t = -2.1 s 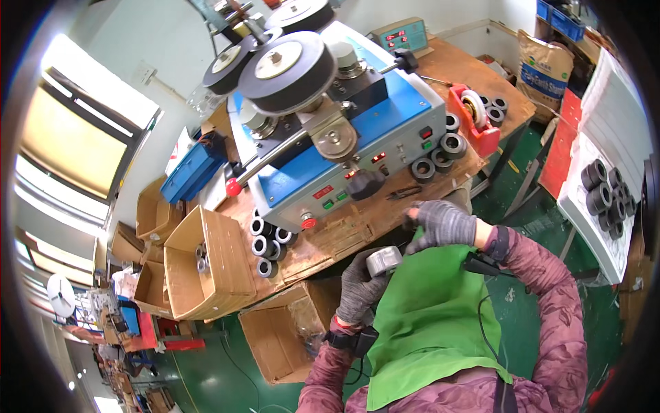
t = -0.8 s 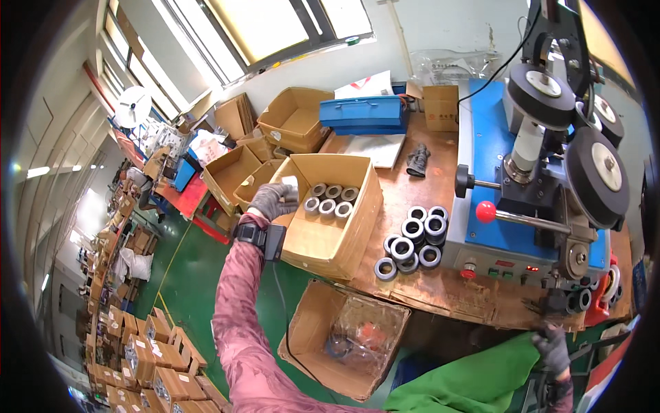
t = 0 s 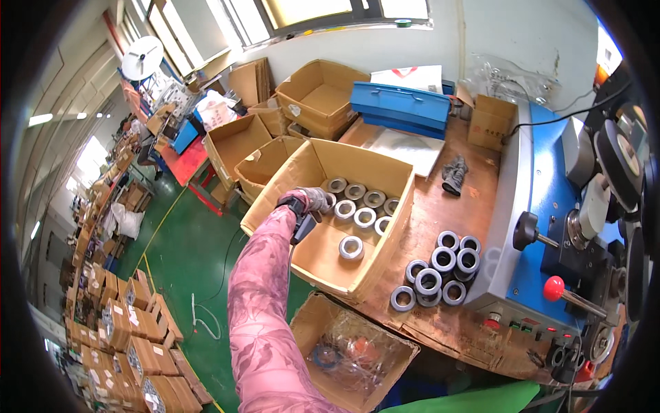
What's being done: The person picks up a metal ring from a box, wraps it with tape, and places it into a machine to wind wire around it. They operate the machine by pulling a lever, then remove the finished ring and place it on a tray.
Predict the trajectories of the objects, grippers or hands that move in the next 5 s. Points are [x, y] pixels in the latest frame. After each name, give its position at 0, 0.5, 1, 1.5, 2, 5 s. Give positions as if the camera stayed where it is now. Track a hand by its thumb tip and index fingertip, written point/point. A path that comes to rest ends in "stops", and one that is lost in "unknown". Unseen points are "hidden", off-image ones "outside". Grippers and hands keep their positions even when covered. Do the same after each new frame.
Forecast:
tape-wrapped metal ring: [351, 248] [351, 248] [353, 248] [311, 208] hidden hidden
left hand: [328, 213]/[334, 208] [335, 207]/[334, 201] [340, 253]/[342, 251] [299, 221]/[302, 218] [357, 221]/[353, 210] [326, 221]/[319, 206]

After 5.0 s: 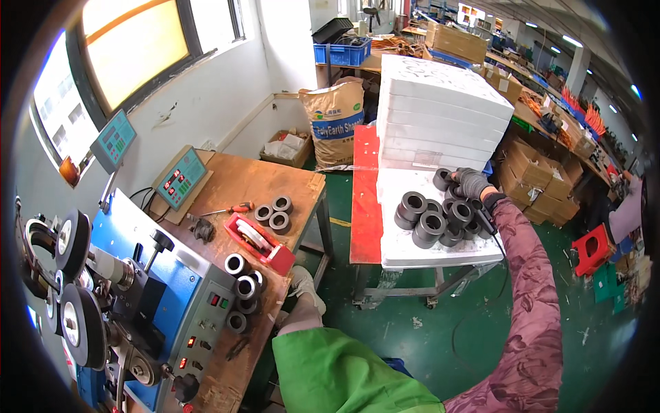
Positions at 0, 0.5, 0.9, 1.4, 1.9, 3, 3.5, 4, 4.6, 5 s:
dark metal ring: [443, 180] [484, 185] [481, 198] [487, 195] [473, 183] [480, 197] [479, 199] hidden hidden hidden
dark metal ring: [458, 192] [486, 207] [480, 215] [483, 213] [477, 207] [478, 216] [473, 216] [465, 208] hidden hidden
right hand: [457, 192]/[451, 180] [487, 202]/[490, 190] [479, 215]/[485, 205] [484, 210]/[489, 197] [482, 202]/[479, 185] [480, 214]/[487, 204] [475, 214]/[484, 208] [466, 210]/[469, 200] outside [260, 407]/[259, 400]

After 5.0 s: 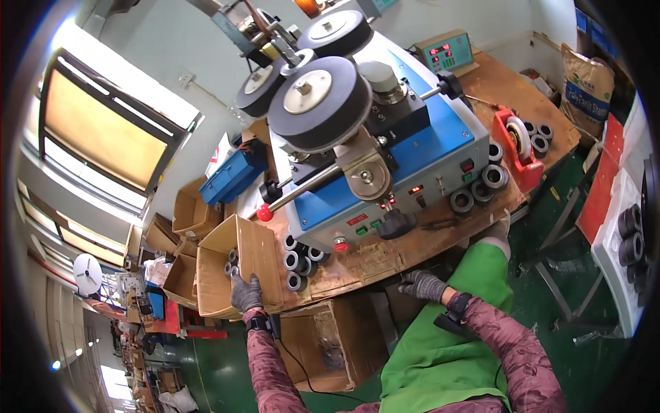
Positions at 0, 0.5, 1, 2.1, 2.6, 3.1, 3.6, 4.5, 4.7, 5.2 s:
small black snips: [438, 224] [438, 224] [443, 225] [448, 215] stops
left hand: [253, 279]/[235, 269] [251, 280]/[233, 270] [251, 279]/[234, 270] [252, 280]/[234, 273] [253, 279]/[240, 276] [253, 280]/[240, 276] [253, 280]/[237, 276] [269, 264]/[244, 252] [340, 250]/[311, 221] [363, 238]/[329, 211]
right hand: [398, 290]/[399, 284] [409, 263]/[412, 258] [443, 236]/[451, 222] [416, 253]/[418, 247] [415, 251]/[420, 244] [416, 251]/[421, 245] [415, 251]/[420, 245] [419, 249]/[422, 243] stops

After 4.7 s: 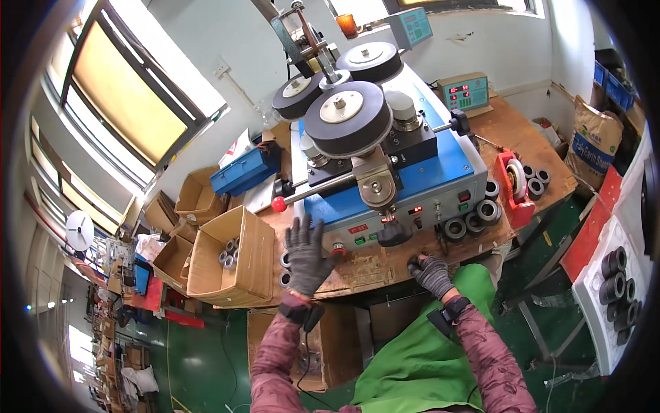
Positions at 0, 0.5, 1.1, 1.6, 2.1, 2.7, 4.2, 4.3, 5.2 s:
roller arm with red-knobbed lever: [352, 135] [352, 135] [352, 135] [352, 135] [352, 135] [352, 135] [352, 135] [352, 135] [369, 138]
left hand: [337, 253]/[317, 221] [359, 248]/[333, 216] [357, 246]/[332, 217] unknown
right hand: [410, 269]/[413, 264] [409, 267]/[414, 263] [407, 268]/[412, 263] [406, 269]/[410, 264] [405, 269]/[410, 264] [405, 269]/[410, 264] [408, 269]/[412, 264] [408, 269]/[412, 264] [358, 70]/[358, 74]

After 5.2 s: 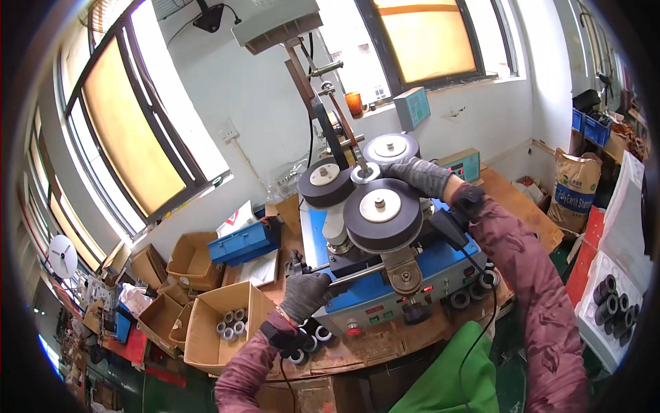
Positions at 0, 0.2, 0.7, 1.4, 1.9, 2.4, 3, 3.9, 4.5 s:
tape-wrapped metal ring: [365, 173] [365, 173] [363, 179] [364, 181] [371, 198] [453, 341] [403, 342] [372, 341] [372, 341]
dark metal ring: hidden hidden hidden hidden hidden hidden hidden [621, 302] [616, 222]
roller arm with red-knobbed lever: [385, 227] [381, 228] [349, 286] stops
left hand: [339, 293]/[322, 288] [337, 291]/[325, 303] [312, 196]/[338, 210] [366, 175]/[373, 199] [370, 197]/[371, 204] [445, 352]/[425, 328] [361, 350]/[359, 348] [350, 350]/[349, 348] [271, 297]/[285, 293]
right hand: [383, 165]/[379, 167] [374, 179]/[371, 166] [376, 178]/[378, 188] [361, 149]/[365, 150] [366, 158]/[372, 163] [418, 231]/[409, 233] [517, 320]/[510, 321] [616, 315]/[629, 290] [611, 239]/[622, 201]

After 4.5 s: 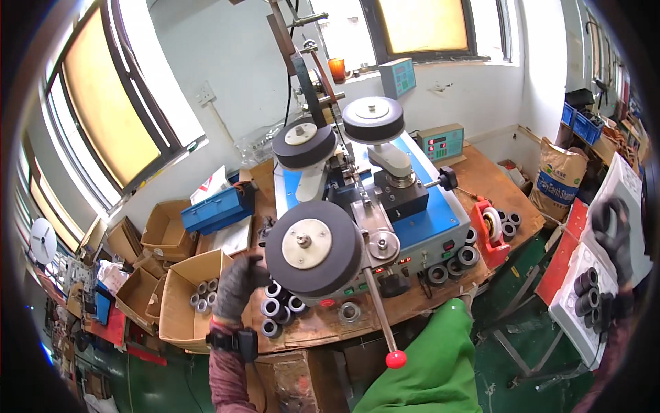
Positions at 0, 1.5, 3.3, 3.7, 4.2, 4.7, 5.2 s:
dark metal ring: [606, 217] [349, 141] [346, 133] stops
roller arm with red-knobbed lever: [326, 254] [326, 254] [361, 190] [365, 188] [366, 192] [366, 190] [366, 184]
left hand: [247, 261]/[261, 257] [345, 146]/[368, 141] [298, 244]/[303, 238] [293, 235]/[296, 232] [302, 242]/[302, 236] [302, 237]/[300, 233] [327, 220]/[332, 209]
right hand: [600, 233]/[614, 199] [367, 160]/[358, 129] [424, 128]/[417, 104] [445, 113]/[439, 97] outside outside [376, 182]/[368, 174]

